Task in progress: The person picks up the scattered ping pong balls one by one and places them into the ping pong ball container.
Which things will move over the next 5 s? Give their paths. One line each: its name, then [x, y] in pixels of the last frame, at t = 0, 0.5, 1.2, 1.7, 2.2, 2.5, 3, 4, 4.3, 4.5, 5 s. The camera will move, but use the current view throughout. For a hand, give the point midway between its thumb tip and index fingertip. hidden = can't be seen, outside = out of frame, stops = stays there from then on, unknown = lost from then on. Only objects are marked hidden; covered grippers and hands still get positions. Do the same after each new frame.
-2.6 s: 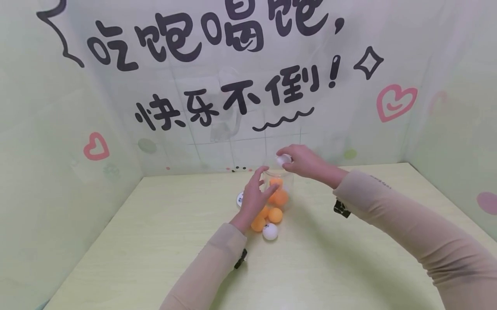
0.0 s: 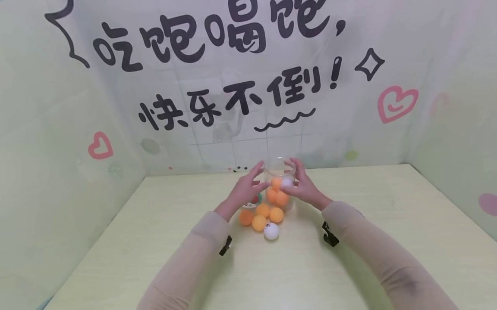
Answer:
dark orange ping pong ball: [246, 218] [246, 218] [246, 217] [242, 216] [239, 209] [236, 203] [236, 184] [256, 156] [264, 154] [267, 156] [270, 189]
left hand: [260, 171] [250, 191] [243, 217] [240, 216] [238, 210] [234, 203] [233, 184] [253, 156] [259, 155] stops

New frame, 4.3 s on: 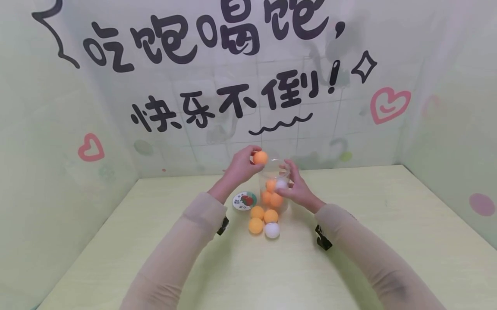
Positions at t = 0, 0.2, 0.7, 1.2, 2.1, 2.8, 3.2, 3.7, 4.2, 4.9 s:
dark orange ping pong ball: [260, 158] [263, 159] [266, 192] stops
orange ping pong ball: [256, 226] [256, 226] [256, 226] [256, 226] [256, 226] [251, 234] [248, 234] [245, 222] [241, 211] [239, 197]
left hand: [255, 158] [258, 159] [258, 159] [249, 166] [247, 218] [247, 234] [244, 232] [240, 223] [236, 212] [235, 197]

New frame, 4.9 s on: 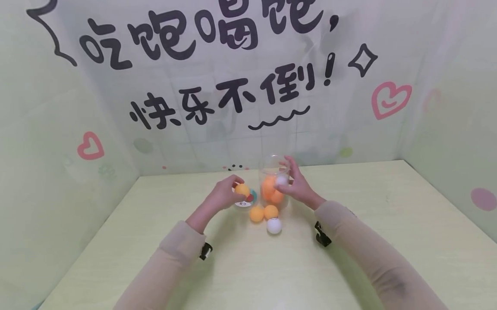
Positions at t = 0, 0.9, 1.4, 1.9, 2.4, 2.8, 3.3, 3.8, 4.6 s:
orange ping pong ball: [241, 191] [244, 177] [245, 169] [247, 164] [251, 160] [257, 159] [262, 158] [271, 159] [269, 171]
left hand: [238, 191] [240, 175] [241, 168] [243, 164] [246, 159] [252, 157] [258, 156] [263, 152] [255, 162]

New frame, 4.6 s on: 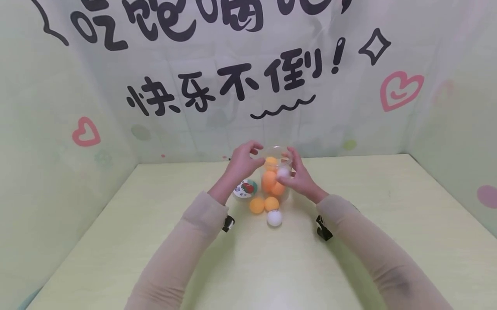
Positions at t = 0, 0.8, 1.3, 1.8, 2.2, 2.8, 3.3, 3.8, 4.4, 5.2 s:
orange ping pong ball: [257, 205] [257, 205] [260, 203] [258, 205] [258, 206] [257, 201] [251, 192] [250, 181] [251, 170] [250, 158]
left hand: [257, 154] [254, 184] [255, 199] [254, 205] [255, 208] [252, 201] [248, 191] [246, 180] [248, 169] [246, 156]

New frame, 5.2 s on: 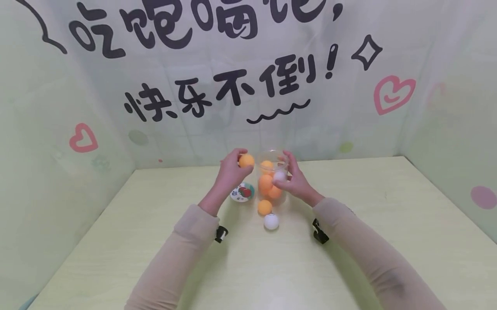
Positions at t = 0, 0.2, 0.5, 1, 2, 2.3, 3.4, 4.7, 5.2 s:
orange ping pong ball: [246, 161] [248, 158] [252, 154] [258, 152] [274, 176] stops
left hand: [242, 159] [244, 155] [249, 152] [255, 150] [265, 152] [263, 152] [256, 159] stops

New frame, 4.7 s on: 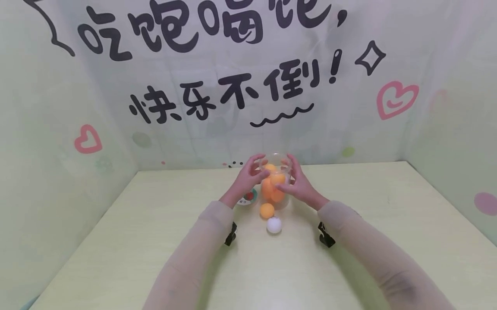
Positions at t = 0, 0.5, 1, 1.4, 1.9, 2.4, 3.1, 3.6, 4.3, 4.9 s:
white ping pong ball: [274, 225] [274, 225] [274, 225] [274, 225] [274, 225] [275, 226] [278, 226] [279, 223] [283, 213] [283, 201]
right hand: [275, 168] [278, 168] [287, 183] [276, 201] [263, 223] [265, 228] [268, 227] [270, 224] [273, 215] [273, 204]

